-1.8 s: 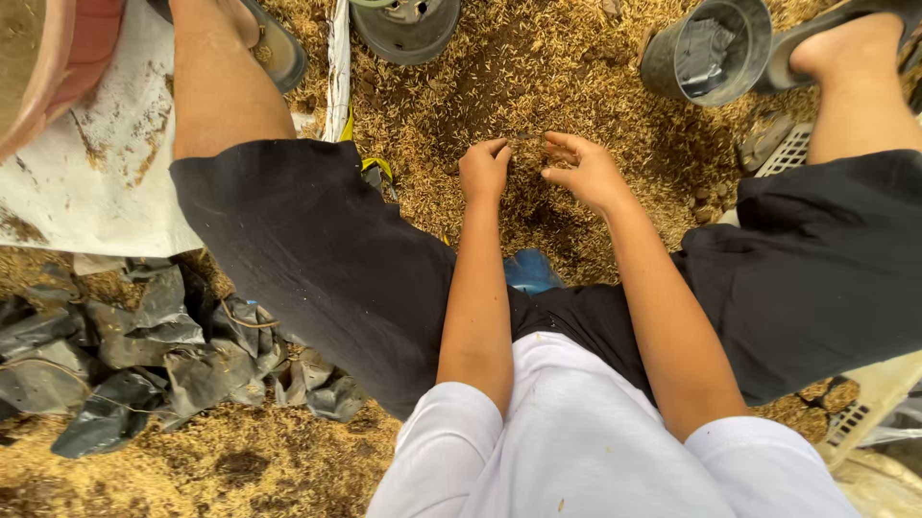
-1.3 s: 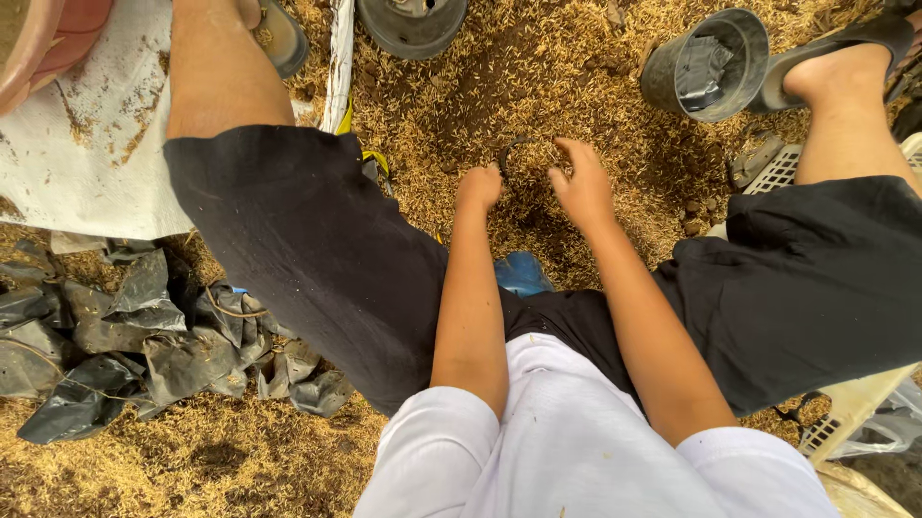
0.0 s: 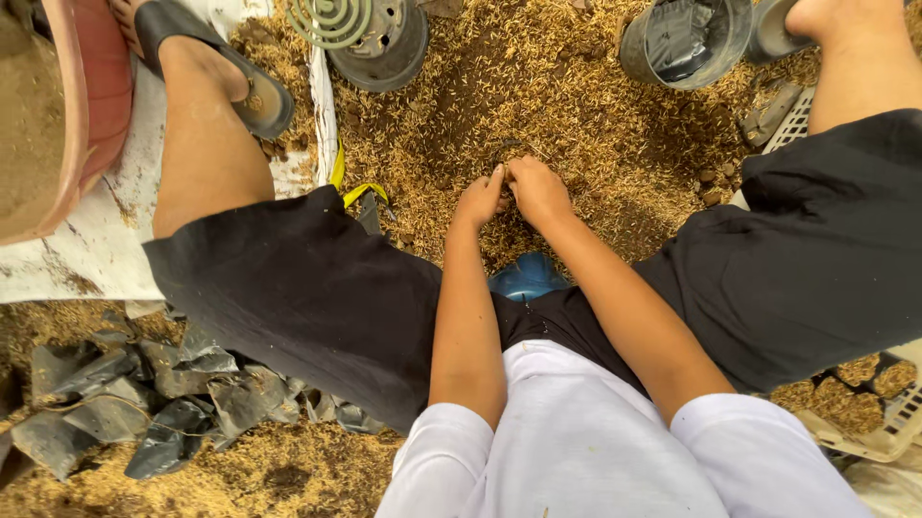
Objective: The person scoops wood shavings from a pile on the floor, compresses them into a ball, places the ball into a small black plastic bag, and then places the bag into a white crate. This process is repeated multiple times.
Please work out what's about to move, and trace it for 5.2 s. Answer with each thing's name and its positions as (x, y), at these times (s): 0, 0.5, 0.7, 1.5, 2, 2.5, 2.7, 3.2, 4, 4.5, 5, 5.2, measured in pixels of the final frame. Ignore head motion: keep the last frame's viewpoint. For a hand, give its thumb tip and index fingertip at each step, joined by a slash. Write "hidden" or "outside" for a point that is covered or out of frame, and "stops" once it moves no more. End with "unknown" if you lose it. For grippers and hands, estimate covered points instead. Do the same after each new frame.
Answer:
small black plastic bag: (509, 173) (502, 167) (501, 178) (502, 175) (514, 189) (501, 184) (498, 196) (509, 187) (882, 15) (877, 313) (881, 309) (892, 304)
left hand: (503, 160)/(503, 188) (518, 158)/(504, 140) (507, 173)/(503, 155) (495, 159)/(511, 144) (521, 164)/(519, 162) (472, 152)/(481, 169) (495, 171)/(495, 190) (506, 174)/(490, 159) (401, 111)/(411, 100) (411, 137)/(412, 128) (417, 159)/(419, 148) (416, 162)/(418, 151)
right hand: (513, 179)/(515, 176) (564, 162)/(576, 158) (554, 182)/(564, 168) (522, 211)/(516, 173) (524, 222)/(523, 178) (507, 225)/(527, 170) (507, 216)/(504, 163) (515, 177)/(525, 154) outside/(911, 82) (908, 324)/(875, 336) outside/(888, 328) (913, 289)/(880, 314)

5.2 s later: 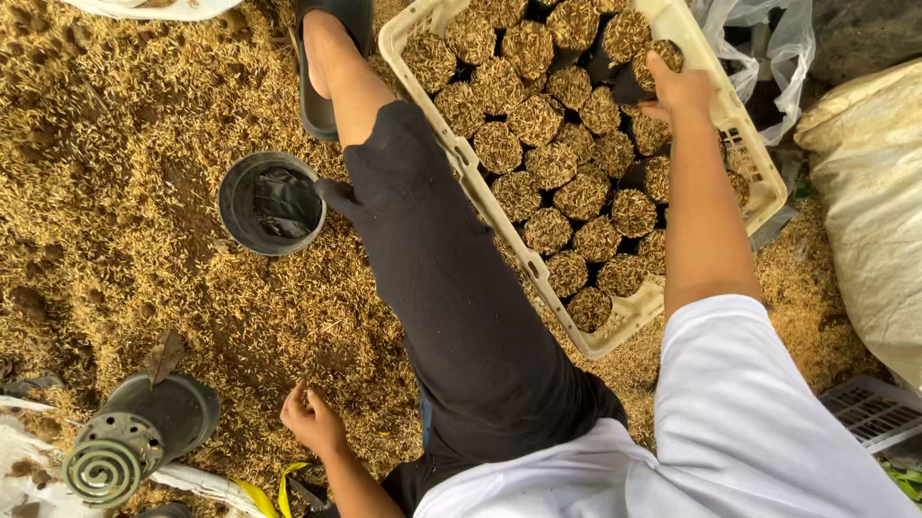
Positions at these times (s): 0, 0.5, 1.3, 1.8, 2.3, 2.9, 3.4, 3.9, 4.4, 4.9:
small black plastic bag: hidden hidden hidden hidden (322, 326) (341, 340) (333, 376) (313, 374) (298, 361) (295, 378)
black plastic pot holding folded bags: (272, 204) (272, 204) (272, 204) (272, 204) (288, 182) (121, 276) (114, 285) stops
left hand: (309, 390)/(303, 380) (311, 378)/(303, 369) (387, 311)/(343, 310) (321, 314)/(306, 304) (314, 325)/(313, 319) (333, 341)/(330, 334) (323, 379)/(324, 374) (306, 379)/(310, 373) (288, 368)/(292, 363) (288, 382)/(292, 379)
right hand: (645, 48)/(665, 72) (708, 29)/(733, 28) (334, 175)/(313, 135) (305, 173)/(312, 169) (336, 175)/(343, 175) (212, 224)/(228, 209) (295, 267)/(287, 243) (374, 342)/(353, 346) (373, 307)/(364, 281) (411, 330)/(405, 330)

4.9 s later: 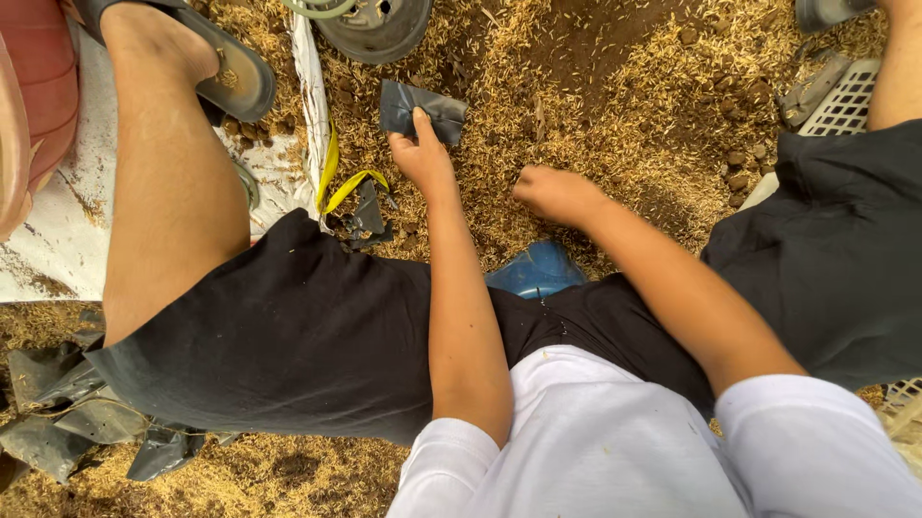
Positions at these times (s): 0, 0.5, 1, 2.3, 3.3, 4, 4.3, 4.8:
small black plastic bag: (422, 112) (505, 95) (566, 87) (574, 63) (587, 70) (612, 50) (592, 75) (585, 82)
left hand: (417, 107)/(417, 108) (502, 95)/(484, 82) (579, 104)/(559, 68) (551, 88)/(552, 43) (557, 70)/(568, 32) (597, 83)/(563, 19) (565, 82)/(572, 36) (549, 81)/(568, 37)
right hand: (533, 201)/(527, 194) (543, 124)/(543, 122) (568, 111)/(582, 95) (603, 72)/(612, 51) (605, 64)/(626, 67) (608, 61)/(622, 43) (611, 75)/(620, 46) (616, 83)/(602, 56)

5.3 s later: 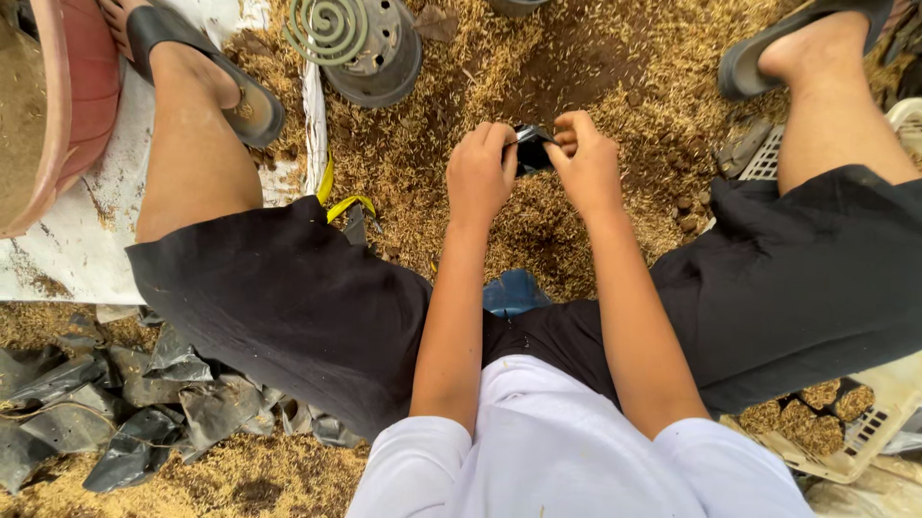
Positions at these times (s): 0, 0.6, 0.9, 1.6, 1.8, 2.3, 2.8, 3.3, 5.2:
small black plastic bag: (530, 148) (487, 173) (472, 175) (489, 174) (498, 172) (505, 179) (516, 169) (519, 177) (505, 178)
left hand: (518, 148)/(512, 136) (470, 177)/(465, 166) (465, 174)/(448, 166) (475, 178)/(467, 166) (489, 179)/(479, 166) (498, 173)/(478, 165) (506, 167)/(491, 157) (510, 179)/(504, 170) (460, 191)/(423, 160)
right hand: (548, 146)/(557, 123) (543, 184)/(569, 180) (506, 206)/(529, 183) (520, 171)/(523, 149) (525, 151)/(522, 143) (532, 156)/(523, 153) (529, 168)/(530, 155) (519, 171)/(521, 153) (740, 15)/(743, 1)

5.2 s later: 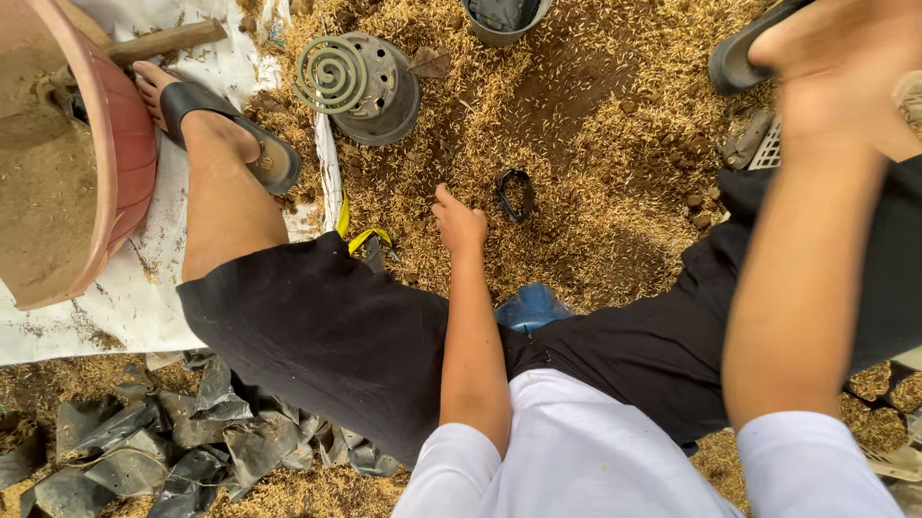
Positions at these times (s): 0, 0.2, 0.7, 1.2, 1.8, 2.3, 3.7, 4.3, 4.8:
small black plastic bag: (514, 196) (515, 198) (529, 100) (529, 100) (529, 100) (529, 109) (483, 188) (476, 191) (473, 192)
small dry brown leaf: hidden hidden hidden hidden (513, 171) (537, 176) (519, 94) stops
left hand: (472, 213)/(434, 188) (467, 227)/(421, 221) (488, 246)/(458, 242) (489, 221)/(468, 190) (482, 168)/(482, 159) (512, 128)/(503, 112) (475, 198)/(456, 187) (455, 187)/(452, 186) (467, 194)/(454, 188)
right hand: (716, 16)/(719, 2) (524, 179)/(545, 161) (574, 152)/(583, 154) (522, 192)/(534, 174) (517, 163)/(515, 177) (538, 183)/(538, 191) (530, 215)/(546, 197) (533, 231)/(528, 214) (542, 234)/(537, 228)

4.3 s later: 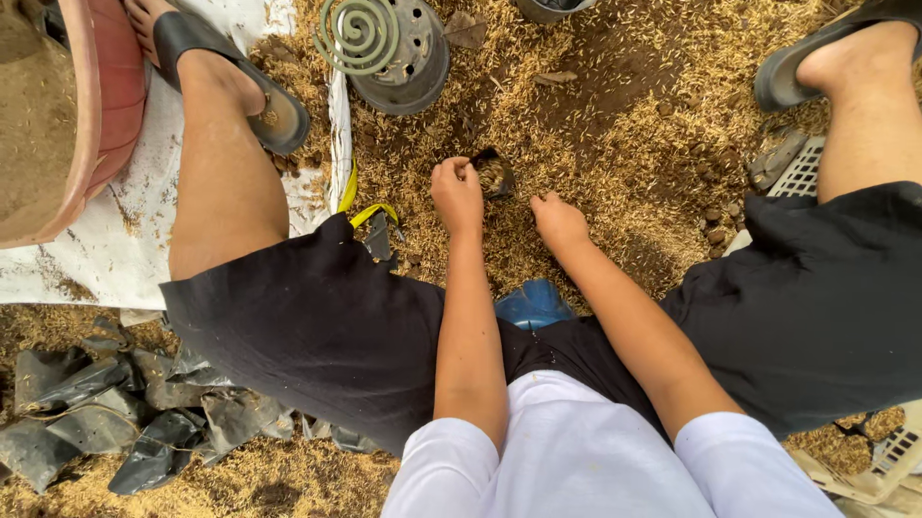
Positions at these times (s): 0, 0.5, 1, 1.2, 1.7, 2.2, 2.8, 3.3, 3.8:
small black plastic bag: (491, 174) (486, 174) (484, 180) (472, 177) (462, 193) (477, 189) (524, 185) (526, 184) (516, 182)
left hand: (467, 167)/(464, 165) (477, 174)/(464, 166) (464, 182)/(462, 166) (447, 184)/(446, 168) (461, 201)/(453, 181) (474, 191)/(462, 163) (513, 169)/(508, 157) (521, 159)/(518, 155) (505, 179)/(502, 159)
right hand: (541, 221)/(538, 204) (549, 225)/(544, 218) (605, 46)/(606, 47) (497, 202)/(494, 150) (520, 276)/(491, 258) (544, 163)/(550, 151) (572, 154)/(562, 158) (546, 169)/(533, 162) (519, 207)/(526, 183)

